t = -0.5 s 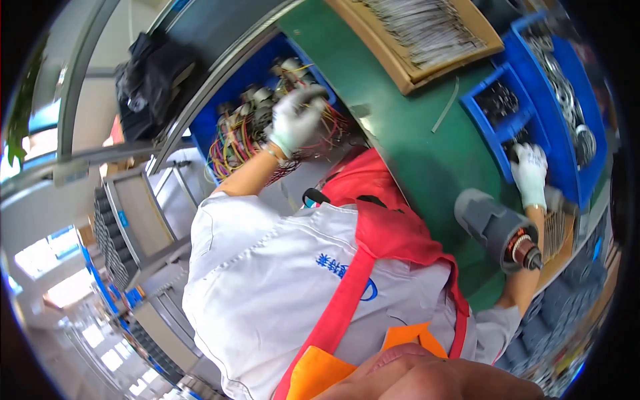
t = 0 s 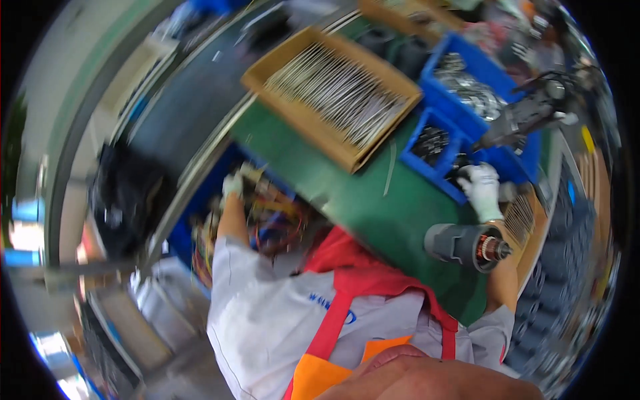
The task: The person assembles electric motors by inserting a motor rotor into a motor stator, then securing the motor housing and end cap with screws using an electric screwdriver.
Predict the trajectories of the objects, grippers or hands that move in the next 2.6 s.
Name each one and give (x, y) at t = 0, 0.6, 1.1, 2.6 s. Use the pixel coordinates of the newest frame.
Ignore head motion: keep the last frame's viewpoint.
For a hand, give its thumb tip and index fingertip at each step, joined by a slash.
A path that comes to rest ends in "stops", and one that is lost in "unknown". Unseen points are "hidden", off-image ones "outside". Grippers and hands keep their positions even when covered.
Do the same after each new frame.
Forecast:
silver motor end cap with wires: hidden (224, 178) (308, 177) (481, 224)
left hand: (246, 167)/(242, 174) (221, 184)/(222, 181) (284, 196)/(284, 166) (462, 216)/(483, 229)
right hand: (464, 184)/(468, 176) (468, 182)/(469, 176) (503, 173)/(499, 167) (491, 270)/(512, 251)

